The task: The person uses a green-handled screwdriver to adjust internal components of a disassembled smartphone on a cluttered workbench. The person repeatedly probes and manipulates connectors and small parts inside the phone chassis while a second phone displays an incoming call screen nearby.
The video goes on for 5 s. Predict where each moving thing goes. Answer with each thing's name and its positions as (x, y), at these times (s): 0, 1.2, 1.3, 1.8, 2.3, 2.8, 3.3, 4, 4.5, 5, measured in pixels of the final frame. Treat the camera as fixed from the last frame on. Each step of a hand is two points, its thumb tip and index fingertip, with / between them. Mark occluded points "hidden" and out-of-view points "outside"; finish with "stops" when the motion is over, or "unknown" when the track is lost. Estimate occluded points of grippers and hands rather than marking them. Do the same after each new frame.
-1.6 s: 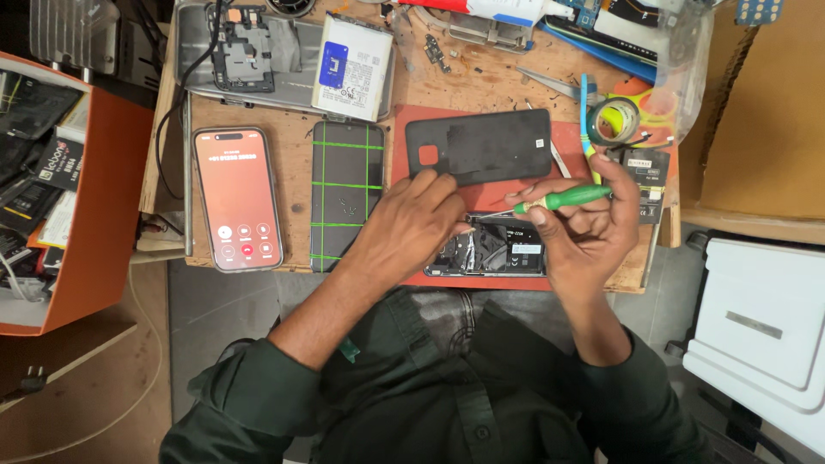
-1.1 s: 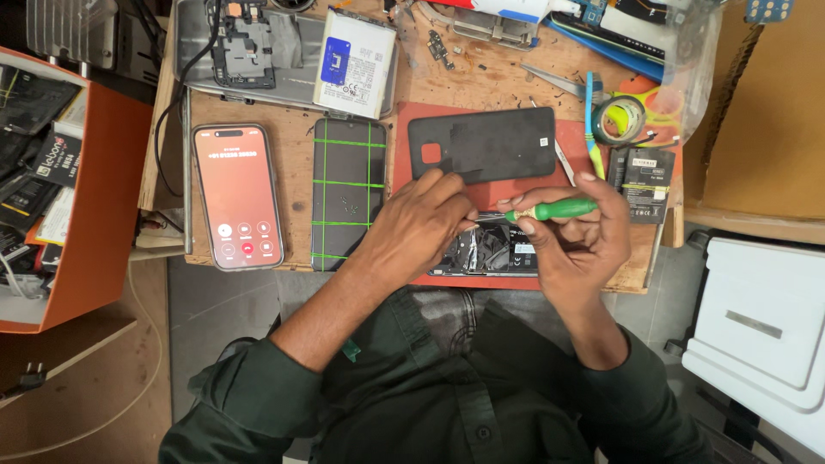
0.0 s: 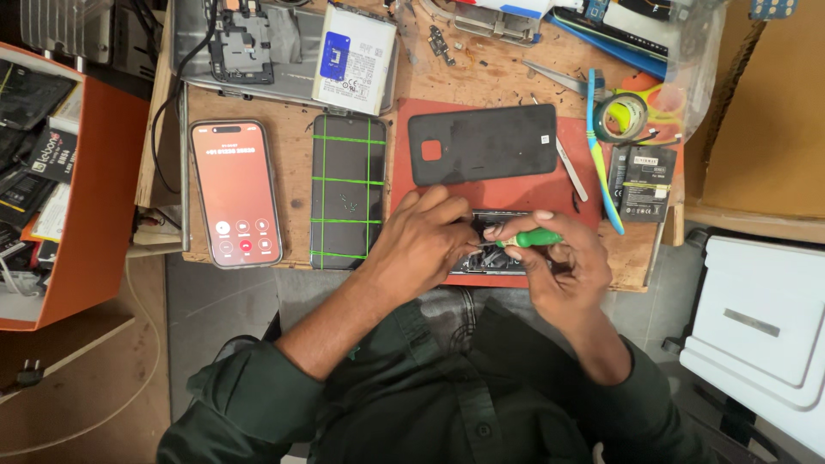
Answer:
right hand: (515, 245)/(536, 210) (509, 248)/(527, 219) (508, 248)/(527, 217) (508, 248)/(524, 217) (505, 248)/(522, 220) (508, 246)/(521, 216) (508, 247)/(521, 217) (507, 246)/(522, 216) (505, 246)/(521, 217) (512, 244)/(542, 214)

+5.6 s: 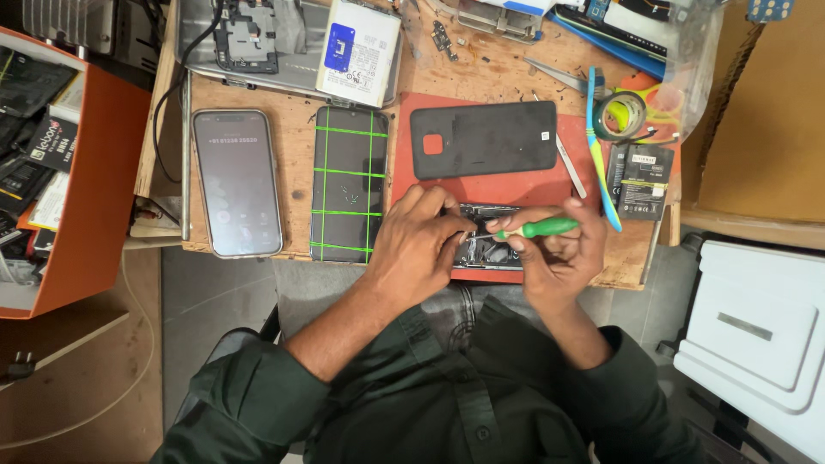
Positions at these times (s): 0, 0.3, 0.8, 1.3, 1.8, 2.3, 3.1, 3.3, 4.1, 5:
green-handled screwdriver: (527, 231) (526, 232) (492, 252) (498, 237) (499, 236) (489, 246) (489, 243) (486, 243) (496, 240) (496, 246)
left hand: (457, 240)/(470, 230) (451, 244)/(478, 232) (447, 246)/(474, 230) (439, 251)/(473, 228) (454, 263)/(470, 224) (459, 263)/(471, 221) (458, 265)/(471, 221) (457, 265)/(471, 221) (457, 266)/(471, 222) (332, 188)/(330, 176)
right hand: (516, 234)/(567, 194) (515, 238)/(559, 200) (507, 245)/(494, 232) (479, 240)/(497, 210) (502, 248)/(510, 214) (511, 241)/(495, 228) (500, 234)/(492, 218) (515, 253)/(485, 228) (495, 248)/(508, 216) (507, 256)/(504, 236)

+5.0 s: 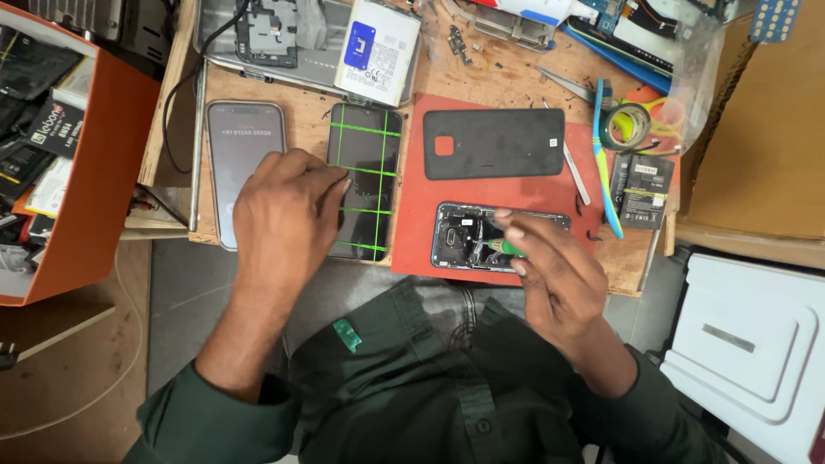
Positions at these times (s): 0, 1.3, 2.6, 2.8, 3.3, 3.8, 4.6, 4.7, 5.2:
green-handled screwdriver: (508, 246) (495, 246) (537, 270) (537, 268) (538, 270) (530, 278) (523, 273) (522, 273) (516, 278)
left hand: (346, 182)/(345, 170) (361, 187)/(351, 186) (470, 285)/(464, 277) (470, 285)/(462, 276) (467, 283)/(461, 274) (468, 283)/(462, 274) (468, 285)/(474, 259) stops
right hand: (518, 256)/(518, 236) (498, 245)/(504, 231) (525, 277)/(583, 233) (525, 276)/(583, 231) (527, 278)/(584, 235) (521, 284)/(568, 255) (520, 276)/(550, 256) (518, 274)/(544, 257) (513, 275)/(534, 265)

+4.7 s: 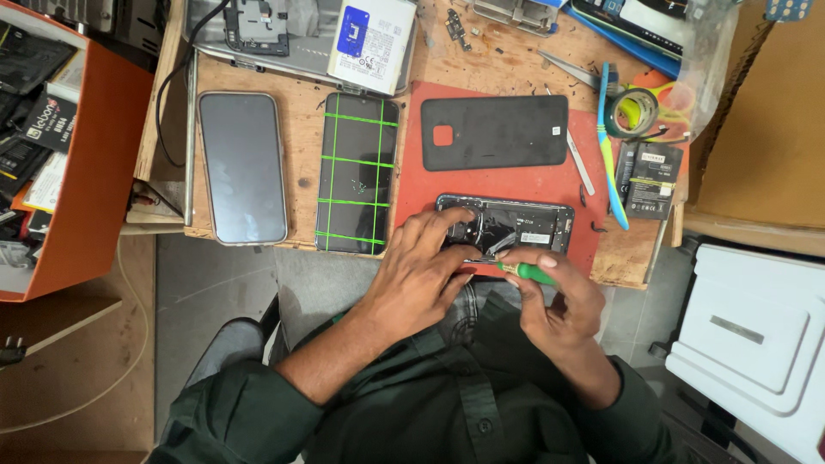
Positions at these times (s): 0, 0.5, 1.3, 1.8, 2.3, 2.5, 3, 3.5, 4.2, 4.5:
right hand: (518, 270)/(544, 253) (513, 271)/(533, 262) (514, 269)/(534, 258) (509, 269)/(533, 255) (510, 269)/(536, 257) (509, 269)/(535, 255) (514, 269)/(545, 250) (519, 268)/(560, 247) (514, 272)/(544, 251) (514, 271)/(543, 249)

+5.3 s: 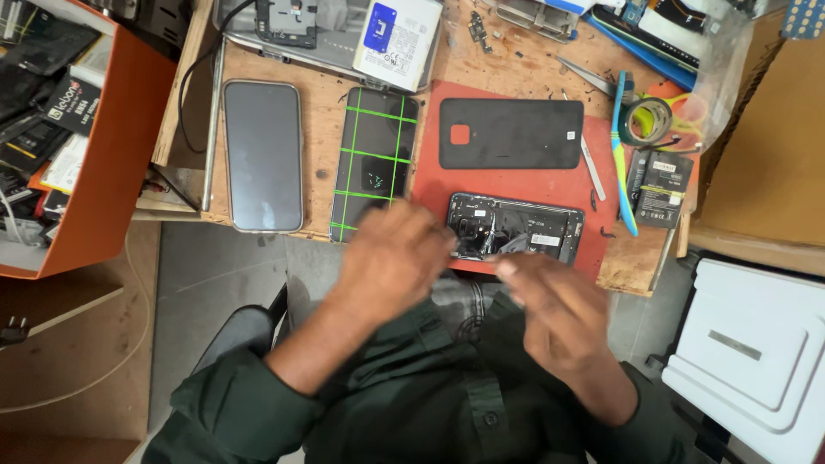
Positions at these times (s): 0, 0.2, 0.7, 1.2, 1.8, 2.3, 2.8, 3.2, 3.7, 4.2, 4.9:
green-handled screwdriver: (525, 264) (523, 263) (512, 275) (513, 270) (505, 271) (504, 258) (514, 267) (509, 266) (513, 259) (501, 267) (523, 238)
left hand: (450, 246)/(445, 239) (363, 177)/(364, 166) (363, 181)/(366, 180) (378, 192)/(369, 182) (400, 200)/(387, 197) (404, 203)/(391, 201) (414, 209)/(401, 207) (415, 210)/(402, 208) (430, 232)/(420, 229) (437, 243)/(423, 231) (446, 255)/(437, 243)
right hand: (519, 274)/(504, 255) (517, 279)/(542, 239) (511, 274)/(511, 249) (486, 269)/(502, 233) (515, 282)/(508, 254) (521, 280)/(509, 266) (533, 267)/(522, 252) (518, 268)/(514, 248) (494, 282)/(518, 239) (499, 269)/(505, 257) (513, 247)/(588, 199)

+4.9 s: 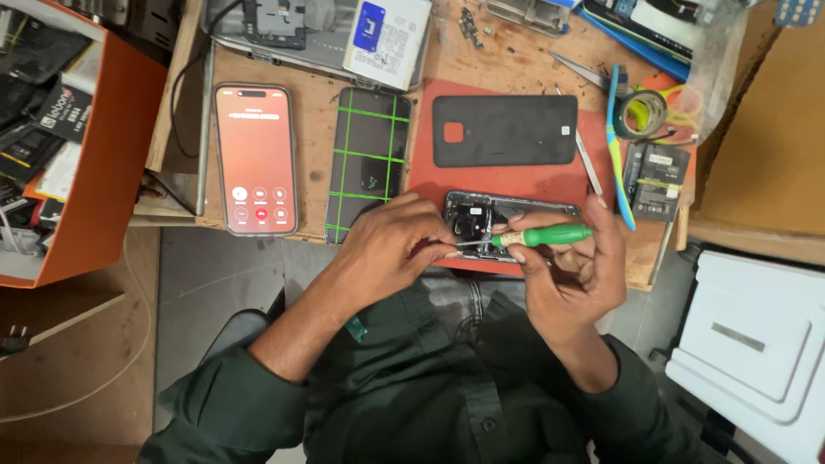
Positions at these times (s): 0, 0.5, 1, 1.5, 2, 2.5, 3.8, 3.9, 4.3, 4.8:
green-handled screwdriver: (528, 237) (517, 239) (512, 257) (537, 250) (551, 203) (542, 211) (538, 216) (538, 216) (537, 215) (527, 212)
left hand: (451, 254)/(442, 243) (452, 253)/(442, 243) (463, 267)/(454, 253) (479, 254)/(471, 243) (480, 212)/(494, 200) (477, 215)/(496, 198) (478, 214)/(493, 203) (480, 215)/(495, 203) (478, 216)/(493, 205) (475, 209)/(495, 191)
right hand: (518, 246)/(594, 198) (507, 246)/(564, 199) (518, 265)/(538, 232) (534, 252)/(565, 229) (545, 207)/(582, 176) (543, 212)/(566, 190) (540, 212)/(558, 194) (540, 213)/(559, 194) (541, 212)/(558, 193) (544, 212)/(531, 185)

